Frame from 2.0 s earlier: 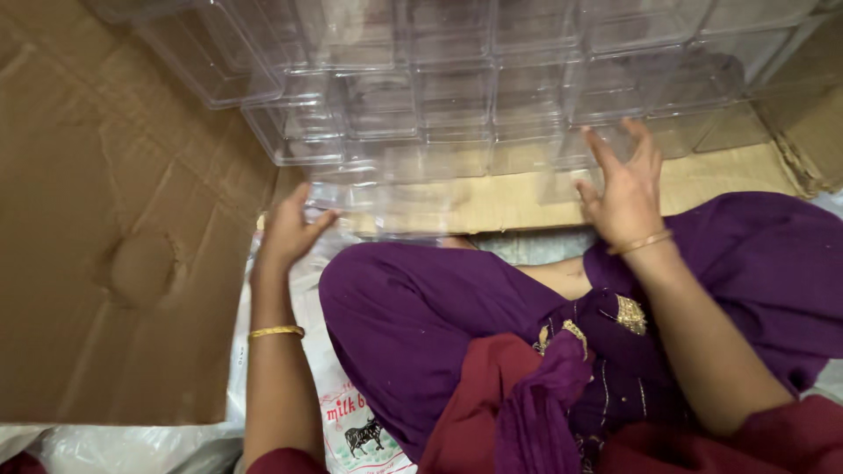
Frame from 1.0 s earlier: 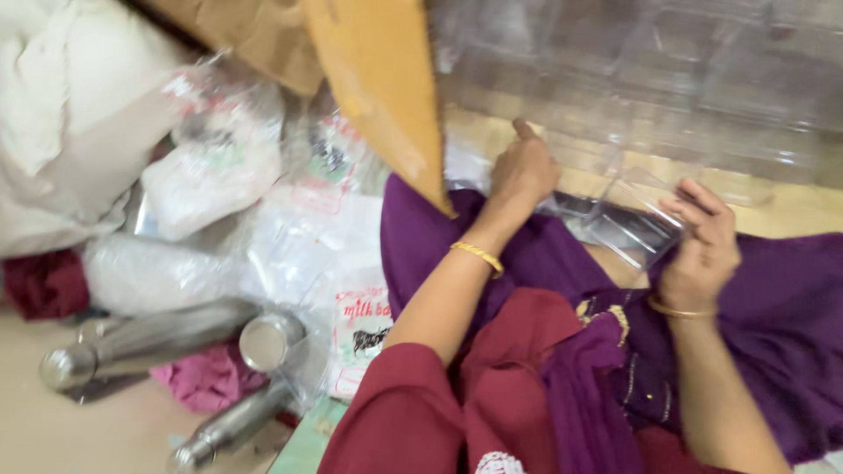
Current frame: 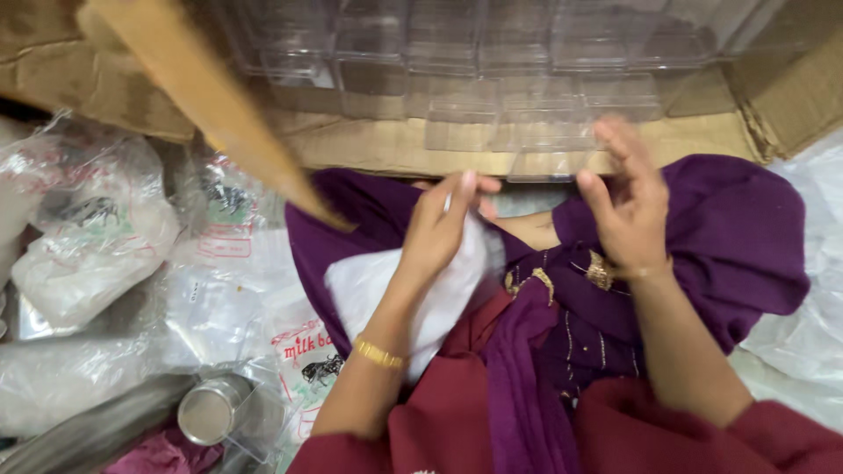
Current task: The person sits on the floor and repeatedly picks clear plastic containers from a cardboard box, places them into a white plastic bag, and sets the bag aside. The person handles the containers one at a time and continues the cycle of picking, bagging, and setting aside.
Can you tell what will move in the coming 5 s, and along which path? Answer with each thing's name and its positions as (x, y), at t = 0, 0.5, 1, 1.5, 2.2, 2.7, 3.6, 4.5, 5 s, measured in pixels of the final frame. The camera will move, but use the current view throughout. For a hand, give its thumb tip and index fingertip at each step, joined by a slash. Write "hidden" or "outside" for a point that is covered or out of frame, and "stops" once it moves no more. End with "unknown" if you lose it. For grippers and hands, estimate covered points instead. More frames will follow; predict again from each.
bunch of white plastic bags: (402, 292) (484, 249) (506, 246) (523, 248) (467, 230) (470, 247) (767, 216) (682, 215) (635, 208)
clear plastic container: (547, 147) (547, 147) (547, 147) (547, 147) (537, 167) (534, 217) hidden hidden hidden
thin plastic bag: hidden (490, 261) (503, 278) (503, 288) (524, 200) (530, 226) hidden hidden hidden
left hand: (469, 179)/(492, 187) (490, 203)/(491, 192) (510, 213)/(513, 186) (528, 222)/(531, 208) (496, 153)/(491, 125) (489, 190)/(499, 177) (620, 213)/(645, 201) (595, 205)/(581, 209) (570, 173)/(559, 181)
right hand: (563, 186)/(574, 143) (533, 232)/(535, 220) (562, 218)/(559, 206) (559, 226)/(547, 214) (596, 145)/(590, 126) (576, 182)/(564, 181) (636, 259)/(639, 238) (652, 210)/(640, 193) (702, 194)/(684, 206)

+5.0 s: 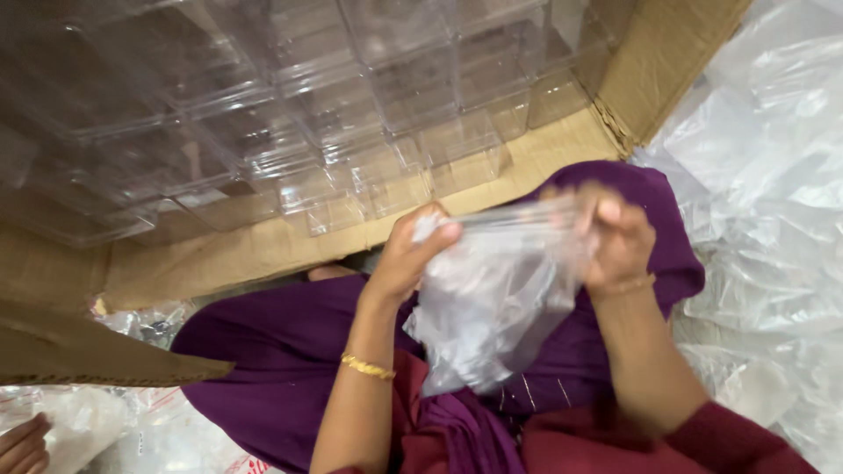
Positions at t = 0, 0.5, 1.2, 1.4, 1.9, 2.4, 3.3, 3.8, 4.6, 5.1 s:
bunch of white plastic bags: (454, 309) (450, 296) (466, 311) (482, 311) (481, 332) (478, 334) (423, 287) (434, 300) (460, 335) (466, 345)
clear plastic container: (464, 153) (498, 255) (541, 356) (732, 359) hidden hidden hidden hidden hidden hidden
clear plastic container: (391, 178) (391, 178) (391, 178) (391, 178) (391, 178) (391, 178) (401, 202) (440, 269) (758, 364) hidden
thin plastic bag: (503, 290) (491, 275) (544, 335) (732, 349) hidden hidden hidden hidden hidden hidden
thin plastic bag: hidden hidden hidden hidden (522, 306) (492, 301) (426, 253) (445, 277) (758, 357) hidden
left hand: (453, 218)/(449, 225) (436, 211)/(437, 187) (494, 230)/(497, 219) (487, 225)/(505, 240) (501, 255)/(509, 245) (481, 251)/(483, 256) (371, 214)/(363, 188) (388, 230)/(398, 224) (475, 243)/(495, 261) (471, 269)/(478, 266)
right hand: (573, 210)/(562, 226) (536, 196)/(529, 178) (580, 306)/(552, 286) (740, 299)/(745, 300) (537, 282)/(533, 266) (520, 264)/(506, 250) (459, 196)/(432, 164) (469, 198)/(457, 194) (807, 299)/(809, 325) (511, 278)/(508, 268)

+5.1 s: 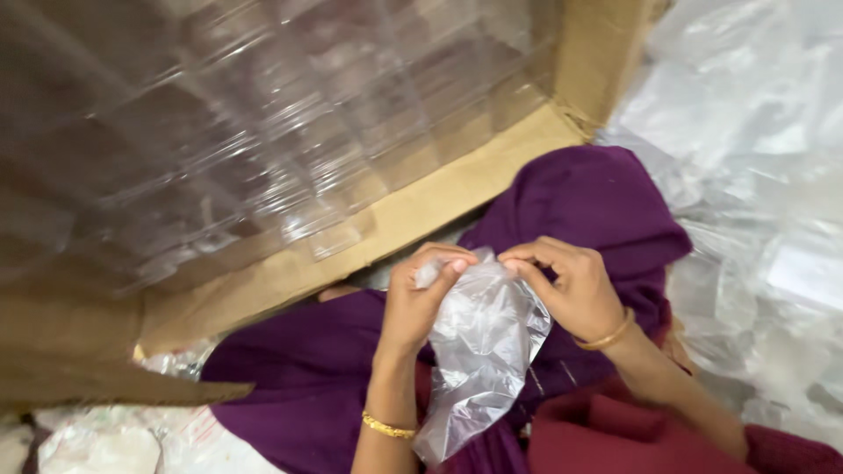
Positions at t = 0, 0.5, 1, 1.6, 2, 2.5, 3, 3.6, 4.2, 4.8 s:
bunch of white plastic bags: (474, 336) (401, 330) (380, 339) (331, 273) (380, 270) (377, 326) (271, 240) (263, 261) (305, 297) (215, 191)
clear plastic container: (324, 226) (324, 226) (324, 226) (328, 234) (425, 258) (449, 283) hidden hidden hidden hidden
thin plastic bag: (485, 353) (447, 337) (449, 346) (378, 254) (440, 263) (454, 279) hidden hidden hidden hidden
stack of clear plastic containers: hidden hidden hidden hidden hidden hidden (59, 214) (54, 164) (364, 146) (354, 183)
left hand: (467, 263)/(474, 260) (398, 258)/(417, 254) (408, 268)/(414, 257) (320, 251)/(298, 235) (368, 232)/(371, 221) (391, 233)/(399, 216) (222, 279)/(185, 285) (226, 277)/(207, 269) (290, 262)/(276, 246) (158, 89)/(40, 63)
right hand: (506, 265)/(503, 257) (465, 268)/(456, 261) (452, 258)/(444, 249) (382, 200)/(359, 185) (437, 195)/(428, 190) (469, 231)/(448, 232) (367, 242)/(325, 244) outside (460, 85)/(473, 6) outside

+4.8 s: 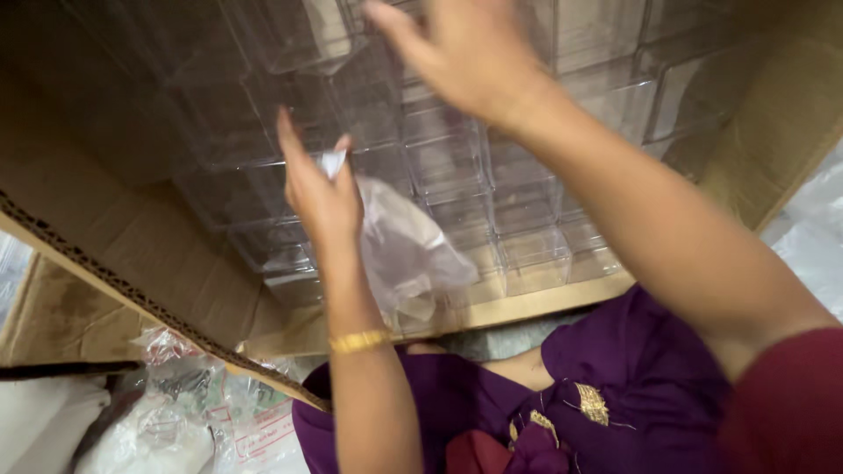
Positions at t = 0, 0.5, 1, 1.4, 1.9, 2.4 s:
bunch of white plastic bags: (402, 250) (414, 340) (456, 365) (464, 368) (464, 368) (559, 413)
stack of clear plastic containers: (507, 270) (507, 270) (503, 274) (505, 285) (501, 281) (507, 287)
left hand: (351, 150)/(286, 118) (422, 333)/(382, 283) (459, 340)/(447, 311) (487, 342)/(455, 304) (468, 323)/(418, 295) (532, 388)/(536, 344)
right hand: (387, 34)/(405, 11) (543, 218)/(547, 171) (578, 296)/(574, 266) (562, 303)/(576, 261) (565, 308)/(569, 268) (564, 376)/(557, 365)

